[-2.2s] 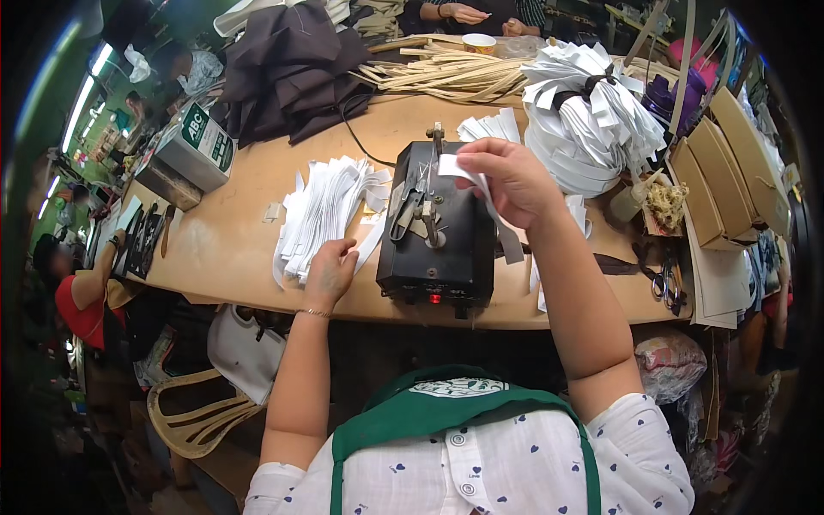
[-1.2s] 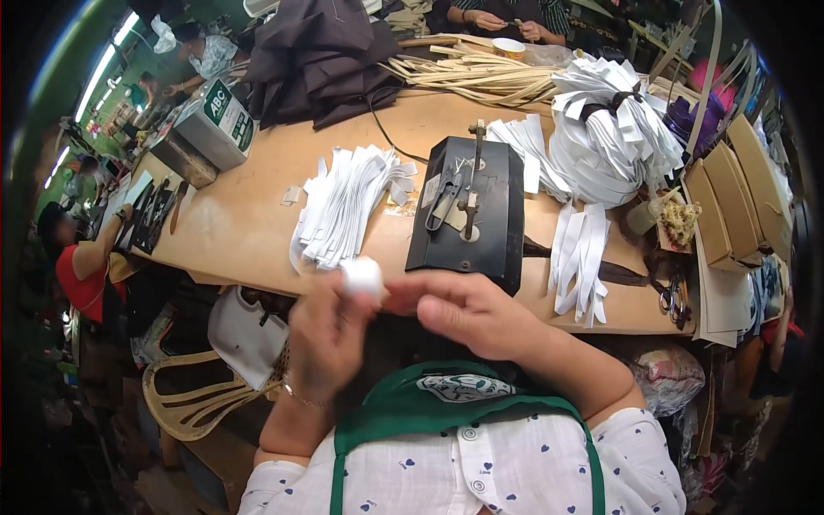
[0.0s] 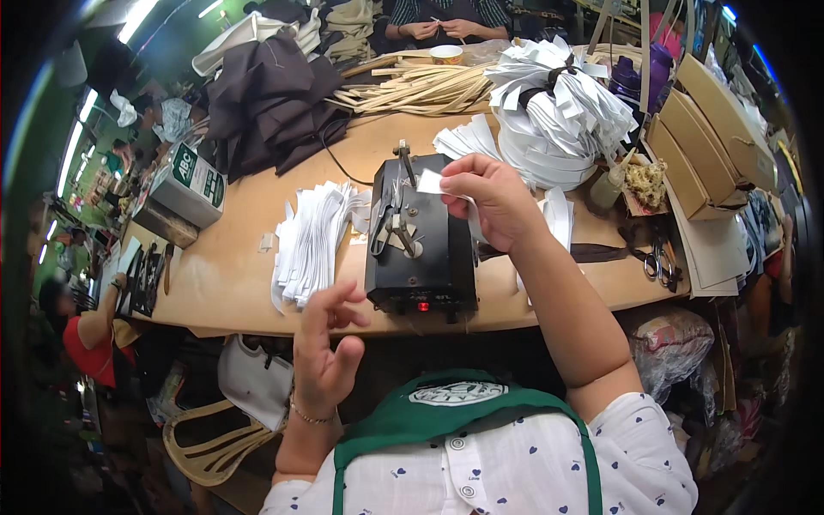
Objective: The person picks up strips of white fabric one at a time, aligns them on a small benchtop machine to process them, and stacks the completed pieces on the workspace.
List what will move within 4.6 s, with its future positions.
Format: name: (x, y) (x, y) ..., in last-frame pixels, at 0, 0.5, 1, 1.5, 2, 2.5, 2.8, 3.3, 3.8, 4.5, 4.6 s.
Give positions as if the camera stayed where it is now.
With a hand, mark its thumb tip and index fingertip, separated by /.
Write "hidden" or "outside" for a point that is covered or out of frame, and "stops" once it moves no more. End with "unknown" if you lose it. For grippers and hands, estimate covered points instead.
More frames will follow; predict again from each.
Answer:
white fabric strip: (471, 212) (456, 212) (456, 212) (560, 329) (534, 260) (464, 216) (455, 213) (453, 213) (568, 241) hidden hidden
left hand: (360, 344)/(349, 285) (319, 368)/(336, 330) (336, 372)/(371, 339) (530, 277)/(553, 284) (556, 280)/(555, 285) (378, 378)/(404, 360) (358, 378)/(389, 356) (349, 376)/(384, 352) (335, 246)/(322, 245) (343, 230)/(328, 221) (337, 228)/(322, 224)
right hand: (447, 181)/(448, 175) (418, 173)/(420, 174) (417, 172)/(418, 174) (571, 337)/(561, 329) (544, 252)/(538, 247) (440, 177)/(439, 175) (425, 176)/(425, 173) (422, 178)/(420, 176) (572, 202)/(571, 193) (581, 259)/(586, 249) (583, 267)/(587, 259)

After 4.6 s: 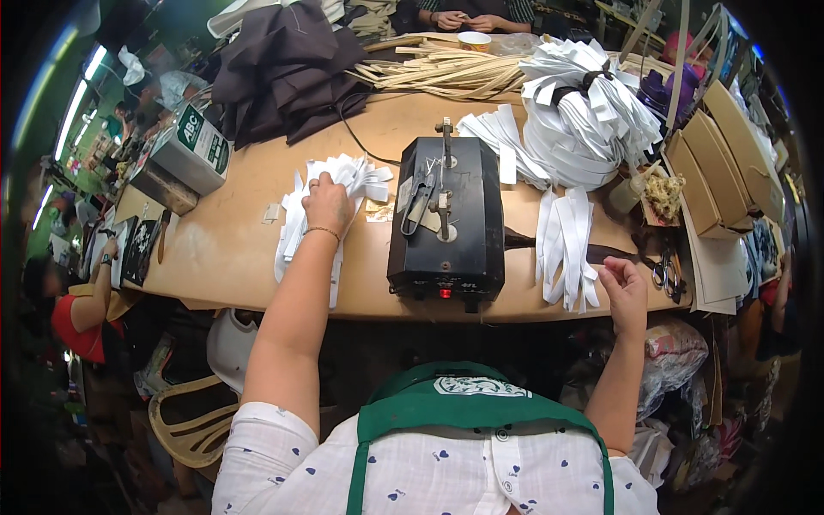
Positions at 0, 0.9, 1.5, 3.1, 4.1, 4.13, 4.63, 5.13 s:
white fabric strip: hidden (333, 209) (352, 269) (501, 209) (495, 208) (496, 206) (587, 297) (586, 260)
left hand: (353, 202)/(338, 196) (344, 176)/(347, 182) (351, 297)/(347, 287) (404, 355)/(400, 327) (416, 367)/(418, 339) (422, 368)/(429, 340) (555, 270)/(575, 294) (590, 293)/(585, 297)
right hand: (602, 270)/(605, 262) (584, 296)/(588, 289) (521, 318)/(512, 288) (470, 156)/(475, 156) (461, 159)/(461, 156) (467, 157)/(467, 154) (607, 291)/(604, 282) (602, 266)/(596, 260)

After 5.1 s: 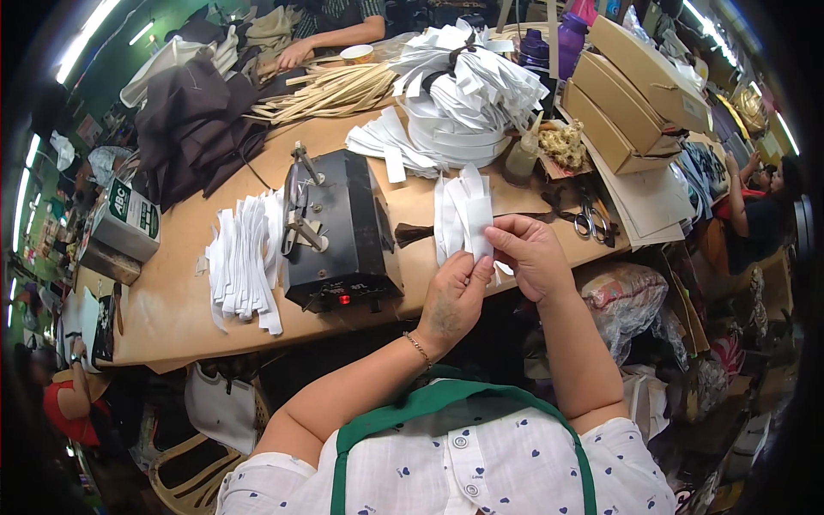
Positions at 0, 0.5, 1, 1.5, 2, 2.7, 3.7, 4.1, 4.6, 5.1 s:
white fabric strip: (479, 232) (414, 225) (374, 212) (374, 208) (411, 210) (507, 224) stops
white fabric strip: hidden hidden hidden hidden hidden (294, 256) (264, 327) (335, 321) (368, 345) (370, 206)
left hand: (488, 263)/(488, 268) (355, 378)/(368, 358) (313, 375)/(327, 356) (310, 377)/(325, 358) (259, 335)/(269, 319) (291, 242)/(284, 242) (262, 323)/(278, 314) (329, 330)/(332, 315) (355, 340)/(362, 333) (276, 361)/(273, 299)
right hand: (491, 232)/(487, 229) (391, 185)/(390, 180) (329, 174)/(330, 174) (330, 171)/(333, 170) (386, 161)/(389, 158) (524, 189)/(530, 185) (338, 326)/(324, 302) (332, 309)/(335, 313) (378, 332)/(359, 330) (352, 182)/(354, 180)

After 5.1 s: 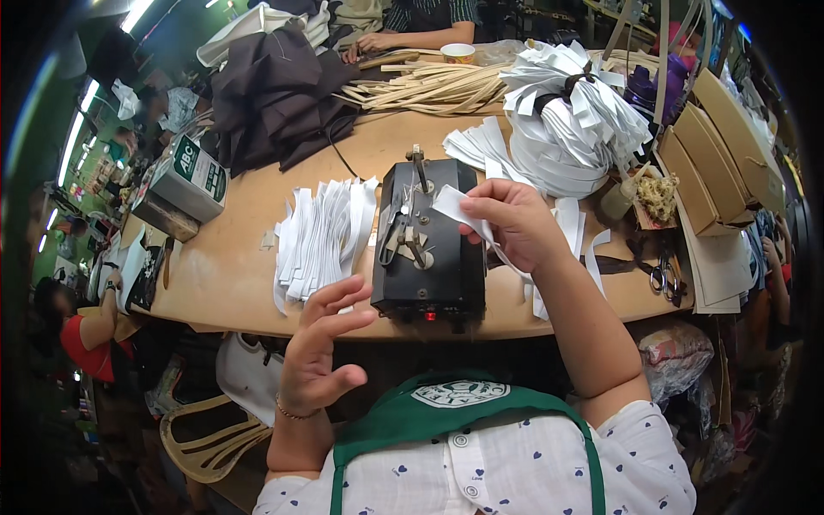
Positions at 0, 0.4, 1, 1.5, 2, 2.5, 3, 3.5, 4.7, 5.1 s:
white fabric strip: (484, 232) (475, 218) (465, 209) (516, 268) (573, 254) (525, 233) (470, 220) (464, 219) hidden hidden
white fabric strip: hidden hidden hidden hidden hidden hidden hidden hidden (341, 236) (294, 292)
left hand: (367, 384)/(371, 316) (341, 372)/(348, 321) (344, 373)/(354, 325) (469, 310)/(525, 333) (584, 272)/(588, 274) (509, 397)/(519, 364) (409, 398)/(424, 364) (388, 387)/(402, 355) (359, 261)/(350, 260) (300, 294)/(302, 271)
right hand: (471, 202)/(470, 199) (446, 182)/(448, 179) (431, 187)/(434, 183) (516, 239)/(511, 231) (603, 259)/(597, 250) (520, 211)/(513, 204) (439, 188)/(440, 186) (435, 189)/(436, 188) (590, 240)/(596, 235) (557, 299)/(565, 275)

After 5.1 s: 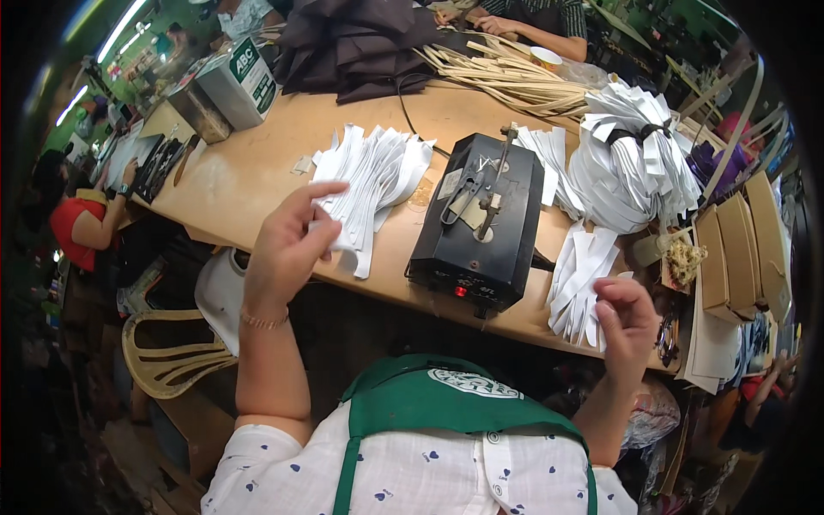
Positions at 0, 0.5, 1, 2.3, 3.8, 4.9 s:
white fabric strip: (332, 221) (450, 340) (523, 282) (536, 191) (538, 215) (611, 285)
left hand: (339, 225)/(348, 202) (449, 341)/(452, 314) (465, 313)/(463, 270) (412, 349)/(423, 317) (413, 375)/(428, 352) (357, 246)/(351, 248)
right hand: (589, 313)/(602, 293) (459, 350)/(459, 327) (526, 276)/(531, 267) (522, 156)/(524, 157) (529, 167)/(526, 165) (635, 231)/(635, 230)

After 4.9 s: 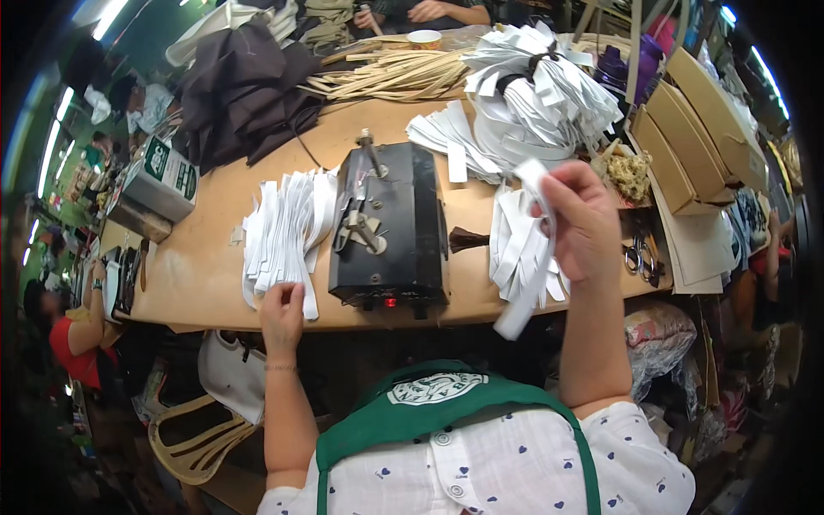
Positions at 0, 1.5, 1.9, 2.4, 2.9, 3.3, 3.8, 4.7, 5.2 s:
white fabric strip: hidden (421, 324) (446, 316) (438, 280) (438, 202) (434, 207) (492, 253) (495, 246) (435, 207)
left hand: (303, 287)/(301, 290) (376, 373)/(386, 366) (418, 334)/(419, 322) (412, 318)/(403, 288) (366, 369)/(362, 330) (374, 373)/(371, 337) (451, 284)/(512, 313) (476, 379)/(481, 353) (378, 394)/(382, 365)
right hand: (549, 179)/(552, 177) (413, 376)/(374, 320) (459, 313)/(435, 264) (449, 279)/(452, 261) (412, 163)/(414, 164) (397, 165)/(401, 164) (506, 219)/(499, 215) (494, 211)/(489, 203) (402, 166)/(405, 163)

